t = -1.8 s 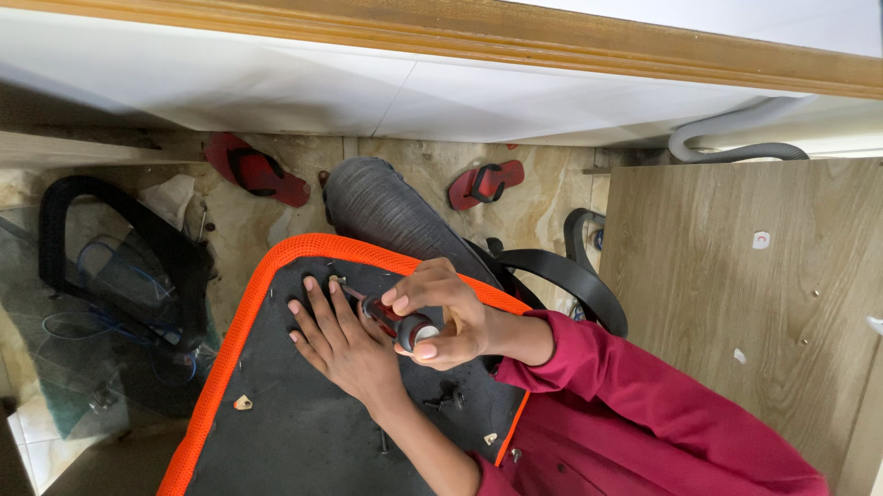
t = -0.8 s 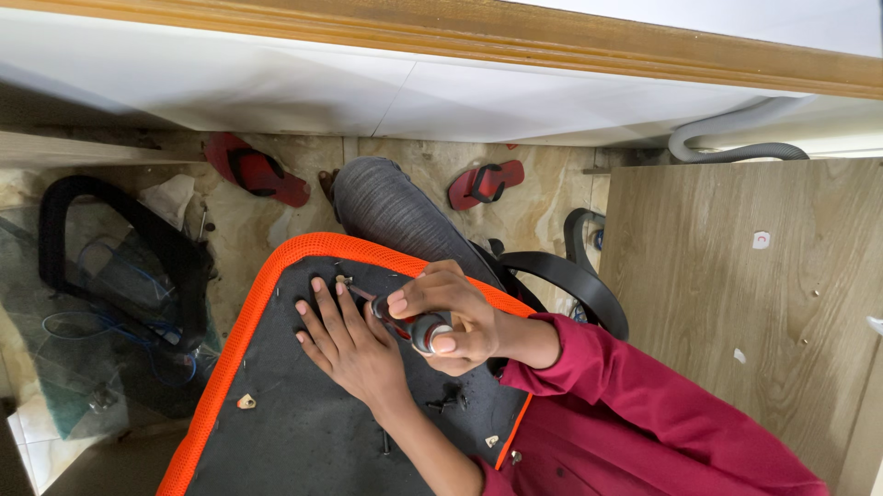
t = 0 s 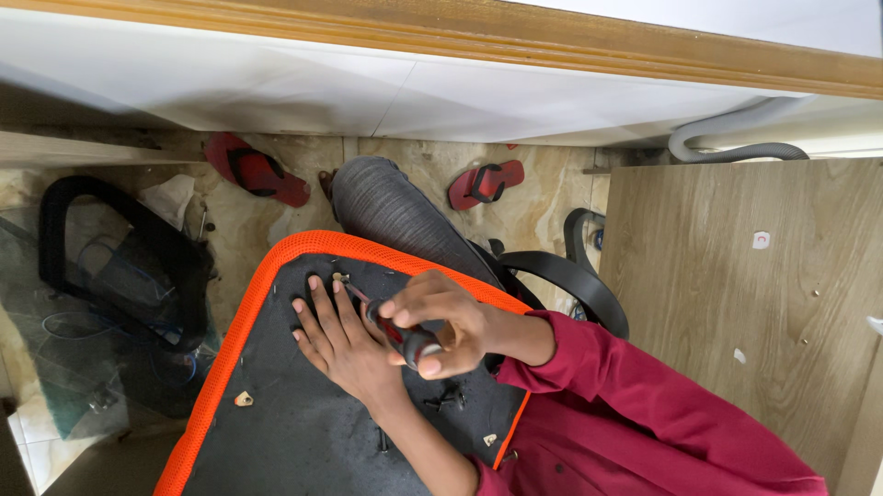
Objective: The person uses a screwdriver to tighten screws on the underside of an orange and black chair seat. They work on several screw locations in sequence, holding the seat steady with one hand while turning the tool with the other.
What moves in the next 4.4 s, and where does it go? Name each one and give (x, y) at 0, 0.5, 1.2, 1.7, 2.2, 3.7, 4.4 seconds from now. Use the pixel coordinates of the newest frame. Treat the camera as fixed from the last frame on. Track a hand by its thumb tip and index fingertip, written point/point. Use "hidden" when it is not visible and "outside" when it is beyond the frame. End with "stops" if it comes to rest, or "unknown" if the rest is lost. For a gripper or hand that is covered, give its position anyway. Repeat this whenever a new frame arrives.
red and black screwdriver: (390, 325) (394, 331) (383, 323) (338, 271) (384, 245) (371, 328) (336, 332)
orange and black chair seat: (345, 405) (345, 404) (342, 400) (324, 376) (315, 352) (339, 377) (330, 375)
left hand: (361, 300)/(337, 282) (363, 302)/(336, 281) (362, 302)/(336, 277) (340, 265)/(315, 246) (366, 233)/(368, 206) (387, 273)/(395, 263) (369, 270)/(371, 262)
right hand: (420, 366)/(399, 318) (419, 360)/(390, 321) (396, 347)/(406, 343) (336, 305)/(345, 290) (385, 256)/(389, 251) (431, 406)/(421, 404) (420, 393)/(411, 383)

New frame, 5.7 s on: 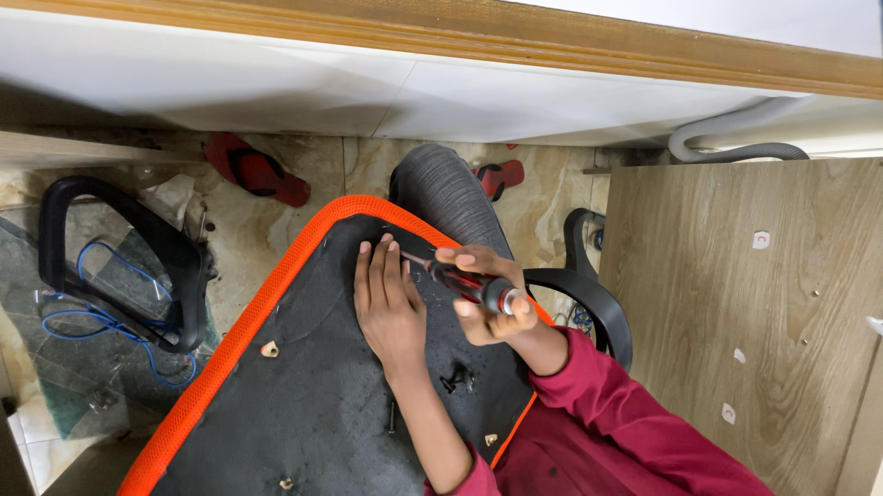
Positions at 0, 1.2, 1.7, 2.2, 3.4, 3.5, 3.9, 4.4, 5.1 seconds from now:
red and black screwdriver: (461, 281) (467, 293) (467, 296) (466, 293) (466, 292) (466, 290) (465, 304) (465, 312) (468, 331)
orange and black chair seat: (341, 386) (344, 389) (344, 389) (344, 389) (343, 389) (343, 389) (344, 389) (344, 391) (351, 406)
right hand: (455, 300)/(513, 301) (469, 311)/(516, 312) (471, 305)/(515, 312) (453, 313)/(521, 325) (466, 294)/(520, 317) (467, 297)/(485, 273) (446, 321)/(509, 337) (452, 328)/(512, 355) (466, 352)/(507, 372)

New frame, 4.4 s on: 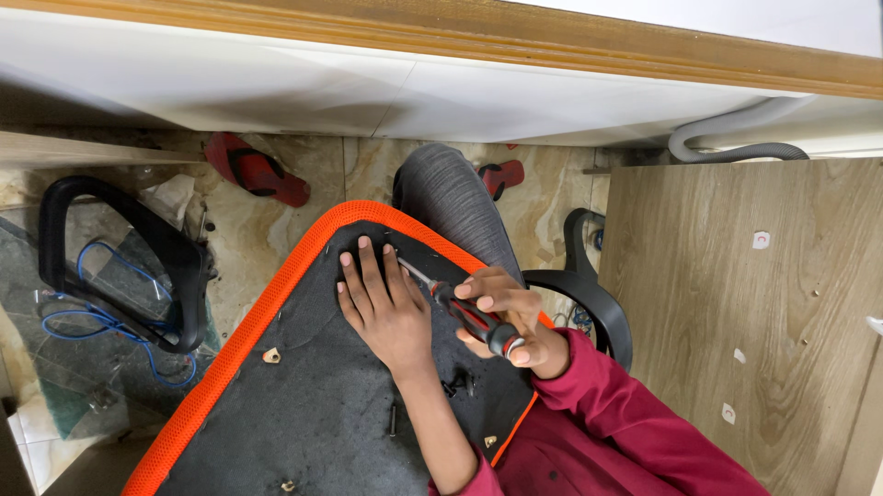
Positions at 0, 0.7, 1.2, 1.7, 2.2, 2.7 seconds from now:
red and black screwdriver: (465, 311) (468, 330) (437, 334) (444, 322) (447, 323) (434, 306)
orange and black chair seat: (344, 391) (351, 406) (349, 419) (347, 415) (350, 413) (345, 406)
left hand: (397, 267)/(385, 248) (403, 255)/(346, 229) (376, 272)/(313, 257) (413, 431)/(361, 380) (428, 346)/(412, 329) (371, 290)/(360, 279)
right hand: (451, 328)/(512, 354) (466, 352)/(507, 371) (489, 370)/(453, 329) (448, 336)/(504, 359) (445, 338)/(500, 357) (447, 326)/(471, 326)

